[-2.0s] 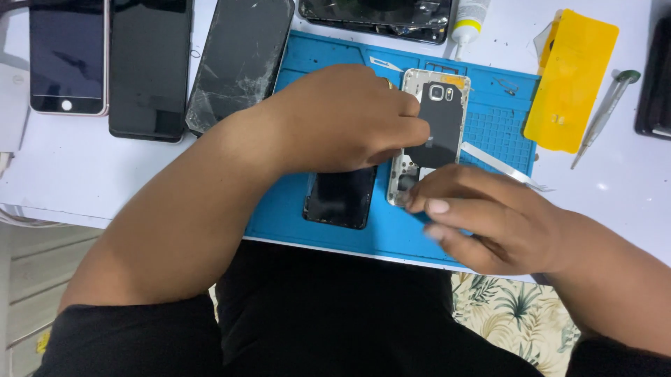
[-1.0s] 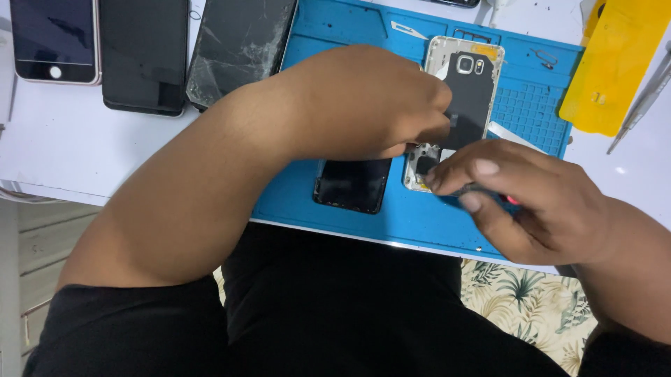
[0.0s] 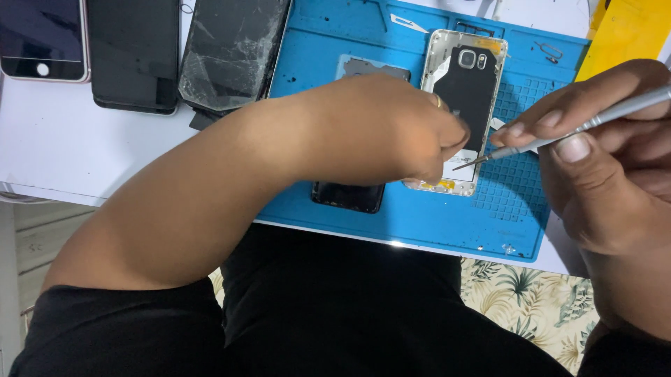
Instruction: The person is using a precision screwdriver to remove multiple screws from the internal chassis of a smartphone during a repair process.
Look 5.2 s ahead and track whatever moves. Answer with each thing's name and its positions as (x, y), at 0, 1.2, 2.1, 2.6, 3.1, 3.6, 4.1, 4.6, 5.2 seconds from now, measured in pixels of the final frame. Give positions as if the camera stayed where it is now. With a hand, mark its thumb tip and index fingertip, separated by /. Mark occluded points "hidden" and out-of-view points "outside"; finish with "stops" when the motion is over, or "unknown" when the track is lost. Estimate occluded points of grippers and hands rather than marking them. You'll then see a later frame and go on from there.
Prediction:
silver precision screwdriver with red cap: (571, 130) (564, 139) (484, 189) (473, 192) (479, 205) (479, 208) (479, 207) (489, 196) (482, 200)
left hand: (399, 149)/(399, 163) (398, 173)/(416, 173) (399, 154)/(415, 150) (398, 157)/(407, 153) (400, 142)/(394, 150) (395, 151)/(409, 154) (395, 141)/(387, 150) (403, 156)/(411, 150) (407, 151)/(397, 152)
right hand: (565, 131)/(547, 123) (539, 143)/(536, 129) (478, 202)/(478, 166) (480, 207)/(478, 178) (502, 241)/(462, 227) (495, 217)/(469, 209) (472, 242)/(466, 197) (498, 211)/(469, 210) (480, 231)/(465, 223)

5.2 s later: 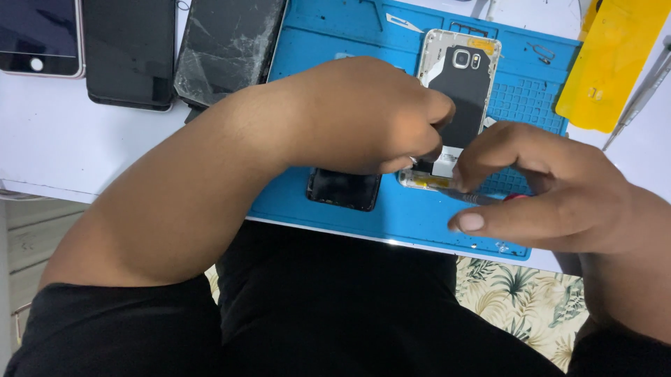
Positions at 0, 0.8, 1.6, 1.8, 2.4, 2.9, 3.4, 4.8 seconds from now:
silver precision screwdriver with red cap: (477, 198) (543, 176) (563, 156) (577, 130) (504, 170) (498, 175) (487, 201) (488, 204)
left hand: (403, 150)/(394, 151) (415, 158)/(411, 163) (442, 175)/(441, 167) (456, 152)/(454, 157) (434, 132)/(427, 143) (435, 146)/(435, 138) (435, 138)/(403, 142) (433, 140)/(418, 139)
right hand: (475, 229)/(460, 220) (522, 182)/(500, 187) (530, 170)/(605, 125) (549, 124)/(540, 128) (491, 187)/(497, 134) (485, 193)/(480, 151) (491, 230)/(468, 220) (495, 239)/(466, 227)

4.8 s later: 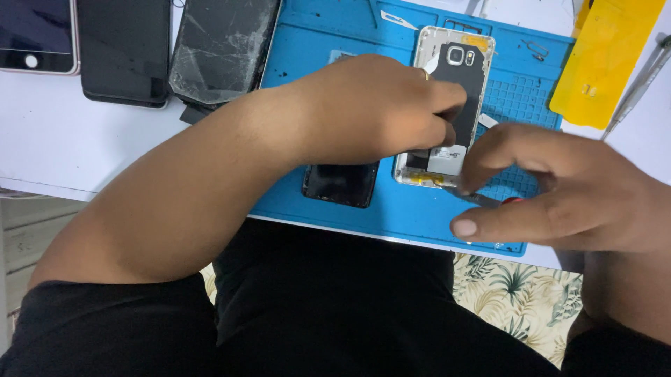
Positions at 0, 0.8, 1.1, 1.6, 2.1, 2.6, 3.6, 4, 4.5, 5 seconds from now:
silver precision screwdriver with red cap: (482, 200) (489, 192) (542, 178) (581, 158) (574, 152) (576, 152) (544, 161) (545, 160) (550, 161) (552, 162)
left hand: (428, 138)/(413, 136) (419, 144)/(416, 141) (401, 151)/(428, 157) (430, 181)/(421, 176) (433, 175)/(417, 169) (424, 174)/(411, 179) (416, 177)/(412, 172) (420, 173)/(420, 165) (432, 176)/(421, 178) (416, 187)/(428, 173)
right hand: (490, 235)/(460, 223) (497, 211)/(466, 209) (533, 182)/(498, 190) (558, 165)/(549, 172) (555, 163)/(612, 81) (548, 152)/(522, 170) (529, 181)/(540, 113) (531, 180)/(550, 114) (534, 179)/(554, 112) (538, 181)/(559, 113)

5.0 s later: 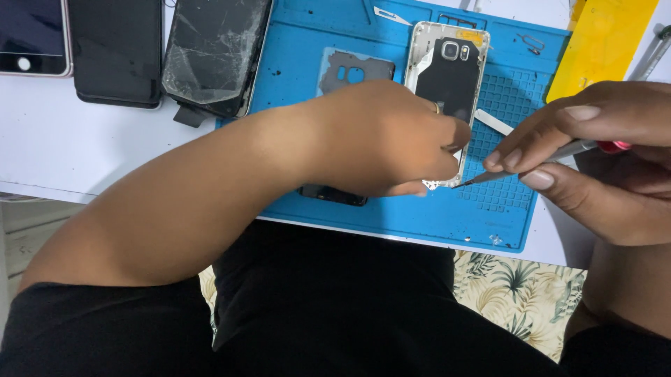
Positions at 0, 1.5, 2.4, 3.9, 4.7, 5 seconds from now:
silver precision screwdriver with red cap: (550, 156) (510, 174) (505, 188) hidden (502, 184) (508, 188)
left hand: (415, 184)/(427, 170) (416, 172)/(433, 157) (417, 172)/(417, 157) (405, 154)/(425, 167) (427, 145)/(437, 142) (419, 148)/(436, 145)
right hand: (537, 176)/(557, 106) (513, 209)/(475, 197) (527, 195)/(483, 157) (512, 201)/(508, 178) (493, 214)/(522, 181) (516, 201)/(529, 174)

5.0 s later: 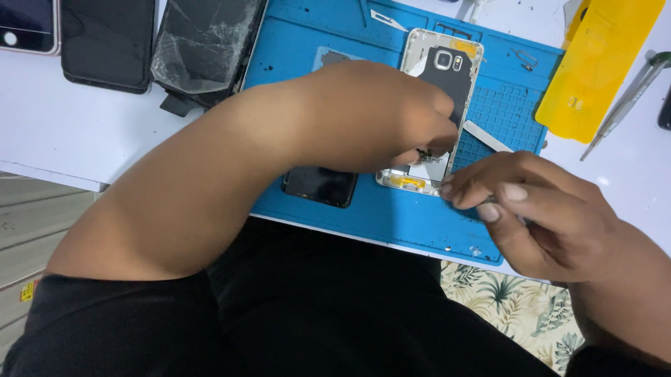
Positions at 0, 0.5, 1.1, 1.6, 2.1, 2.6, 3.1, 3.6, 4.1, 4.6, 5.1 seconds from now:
silver precision screwdriver with red cap: (484, 201) (483, 204) (571, 156) (579, 147) (582, 140) (562, 154) (516, 180) (508, 185) (492, 199) (500, 193) (494, 195)
left hand: (406, 154)/(422, 152) (413, 133)/(411, 146) (424, 164)/(435, 163) (424, 168)/(425, 182) (426, 152)/(423, 178) (421, 149)/(424, 161) (411, 130)/(413, 153) (414, 130)/(413, 150) (415, 140)/(423, 150) (415, 137)/(420, 150) (415, 153)/(426, 152)
right hand: (493, 214)/(503, 189) (462, 212)/(485, 219) (539, 160)/(530, 164) (588, 146)/(587, 131) (597, 140)/(594, 126) (533, 167)/(642, 65) (494, 190)/(540, 146) (480, 194)/(501, 161) (476, 229)/(504, 210) (499, 195)/(508, 183) (485, 223)/(509, 196)

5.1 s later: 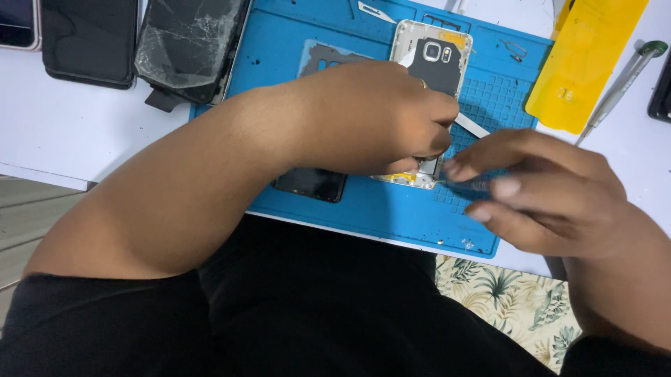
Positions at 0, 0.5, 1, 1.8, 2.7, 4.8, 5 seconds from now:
silver precision screwdriver with red cap: (482, 185) (484, 186) (491, 182) (502, 173) (568, 122) (508, 178) (505, 183)
left hand: (405, 146)/(416, 146) (404, 147)/(414, 146) (402, 141)/(404, 144) (405, 139)/(406, 143) (453, 179)/(443, 160) (448, 74)/(426, 66) (422, 142)/(432, 111)
right hand: (474, 215)/(495, 185) (477, 200)/(494, 191) (492, 192)/(507, 159) (490, 191)/(518, 145) (579, 114)/(557, 113) (480, 189)/(538, 155) (476, 204)/(522, 169)

